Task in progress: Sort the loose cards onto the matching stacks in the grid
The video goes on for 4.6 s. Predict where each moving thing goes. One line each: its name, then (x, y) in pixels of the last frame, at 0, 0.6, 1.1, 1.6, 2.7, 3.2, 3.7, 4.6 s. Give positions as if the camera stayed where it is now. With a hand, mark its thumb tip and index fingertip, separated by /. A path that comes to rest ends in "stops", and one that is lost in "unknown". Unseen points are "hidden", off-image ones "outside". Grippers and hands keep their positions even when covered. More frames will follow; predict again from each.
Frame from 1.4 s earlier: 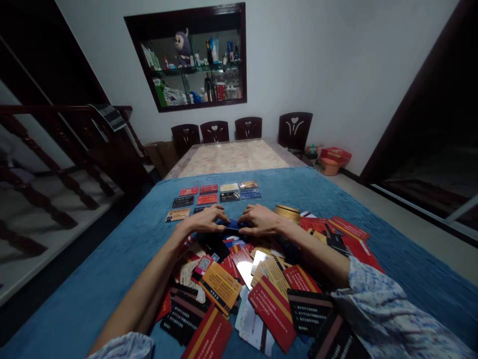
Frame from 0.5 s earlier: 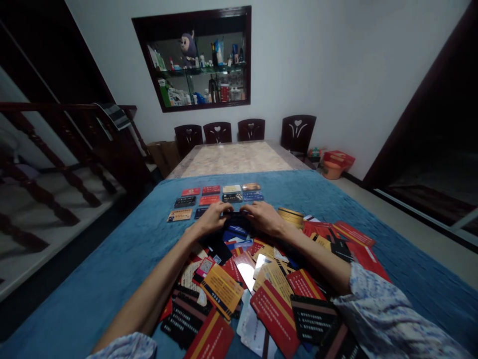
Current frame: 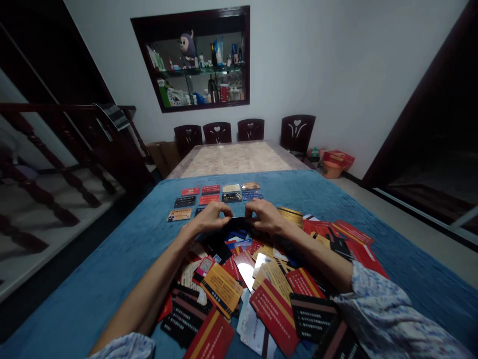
blue card with white text: (238, 221) (237, 226) (237, 227) (237, 222) (237, 219) (239, 215) (239, 212) (249, 201)
left hand: (227, 219)/(232, 221) (230, 228)/(227, 228) (227, 225)/(226, 226) (228, 220)/(228, 223) (230, 229)/(235, 214) (231, 219)/(237, 216) (235, 219)/(237, 211) (243, 212)/(246, 201)
right hand: (251, 220)/(248, 220) (244, 226)/(244, 227) (243, 230)/(242, 227) (246, 222)/(244, 226) (246, 222)/(241, 211) (246, 216)/(241, 213) (252, 212)/(243, 209) (258, 213)/(254, 203)

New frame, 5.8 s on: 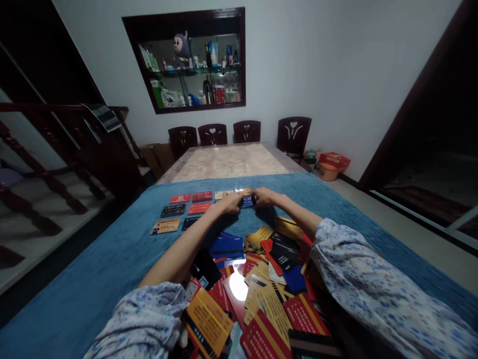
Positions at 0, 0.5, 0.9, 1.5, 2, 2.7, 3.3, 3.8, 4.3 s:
gold card: (258, 236) (258, 236) (258, 236) (258, 234) (257, 233) (255, 230) (251, 222) stops
left hand: (236, 209)/(246, 201) (238, 209)/(243, 207) (240, 213)/(247, 211) (248, 241)/(261, 245) (254, 240)/(251, 240) (247, 237)/(246, 241) (238, 221)/(249, 216) (239, 229)/(246, 221) (238, 229)/(247, 221)
right hand: (256, 208)/(252, 201) (255, 207)/(252, 203) (256, 206)/(252, 198) (263, 217)/(256, 214) (268, 232)/(257, 228) (268, 230)/(261, 233) (262, 216)/(255, 217) (264, 225)/(254, 216) (260, 228)/(254, 215)

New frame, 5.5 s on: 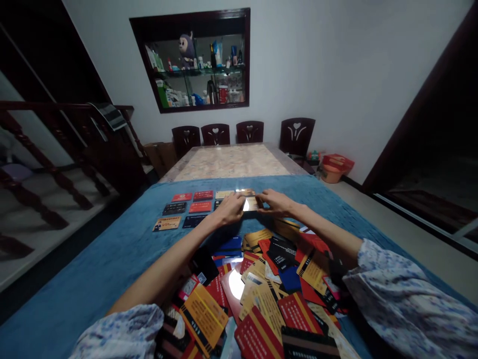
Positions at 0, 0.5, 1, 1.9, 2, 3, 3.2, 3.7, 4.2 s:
gold card: (250, 203) (248, 194) stops
left hand: (241, 209)/(244, 209) (240, 200)/(243, 200) (239, 199)/(244, 197) (238, 197)/(243, 196) (239, 197)/(243, 195) (239, 198)/(244, 194) (238, 196)/(244, 193) (242, 200)/(250, 193) (274, 244)/(281, 242)
right hand: (259, 211)/(259, 204) (256, 200)/(256, 196) (255, 198)/(253, 195) (255, 196)/(252, 195) (255, 196)/(251, 194) (255, 196)/(253, 194) (255, 195)/(253, 190) (273, 204)/(265, 203) (290, 239)/(289, 241)

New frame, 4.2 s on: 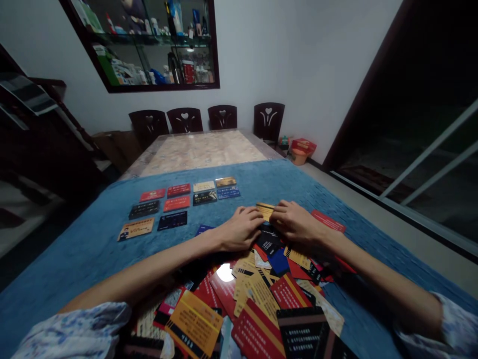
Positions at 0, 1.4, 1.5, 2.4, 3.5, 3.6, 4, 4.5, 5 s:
black card with white text: (268, 239) (257, 251) (255, 247) (250, 240) (247, 244) (245, 245) (237, 245) (221, 240) (189, 233)
left hand: (260, 232)/(267, 228) (247, 251)/(250, 254) (246, 247)/(251, 247) (235, 250)/(246, 228) (236, 253)/(240, 230) (237, 258)/(238, 232) (228, 258)/(230, 240) (206, 254)/(212, 238) (173, 247)/(183, 230)
right hand: (274, 224)/(272, 227) (267, 248)/(262, 250) (266, 243)/(259, 244) (259, 244)/(247, 226) (257, 250)/(249, 229) (256, 251)/(248, 230) (253, 250)/(243, 233) (238, 245)/(228, 229) (208, 238)/(201, 224)

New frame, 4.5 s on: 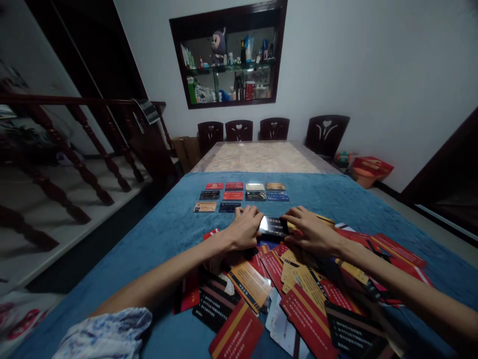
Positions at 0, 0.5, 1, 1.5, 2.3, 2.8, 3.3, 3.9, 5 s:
black card with white text: (273, 226) (247, 214) (225, 204) (213, 197) (209, 195) stops
left hand: (257, 235)/(263, 224) (232, 222)/(240, 212) (211, 212)/(220, 204) (201, 204)/(209, 196) (200, 200)/(206, 199) (200, 200)/(206, 199) (200, 199)/(207, 192) (220, 207)/(228, 201) (253, 236)/(256, 234)
right hand: (285, 237)/(277, 222) (258, 224)/(253, 212) (236, 214)/(234, 204) (221, 204)/(222, 197) (219, 199)/(218, 196) (218, 199)/(215, 195) (225, 197)/(223, 193) (238, 201)/(235, 198) (275, 236)/(268, 228)

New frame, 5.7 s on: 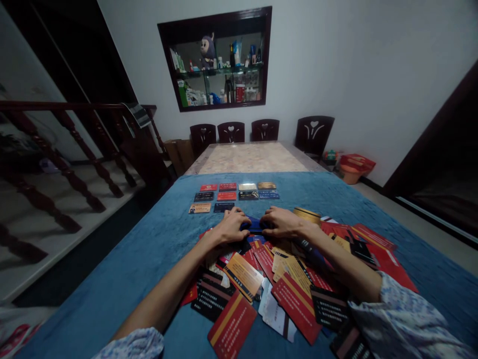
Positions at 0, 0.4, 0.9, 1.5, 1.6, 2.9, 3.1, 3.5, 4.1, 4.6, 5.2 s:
blue card with white text: (255, 224) (254, 221) (252, 217) (252, 216) (252, 216) (261, 205) (265, 201) (268, 195) stops
left hand: (248, 233)/(252, 229) (247, 224)/(251, 225) (240, 218)/(250, 212) (240, 220)/(247, 211) (239, 220)/(247, 211) (252, 214)/(256, 198) (256, 209)/(261, 196) (260, 202)/(263, 194) (262, 198)/(264, 194) (259, 198)/(261, 195) (260, 198)/(260, 194)
right hand: (264, 233)/(261, 227) (264, 222)/(265, 227) (264, 216)/(257, 212) (264, 219)/(256, 210) (265, 219)/(256, 210) (271, 214)/(265, 201) (275, 210)/(270, 197) (279, 201)/(275, 193) stops

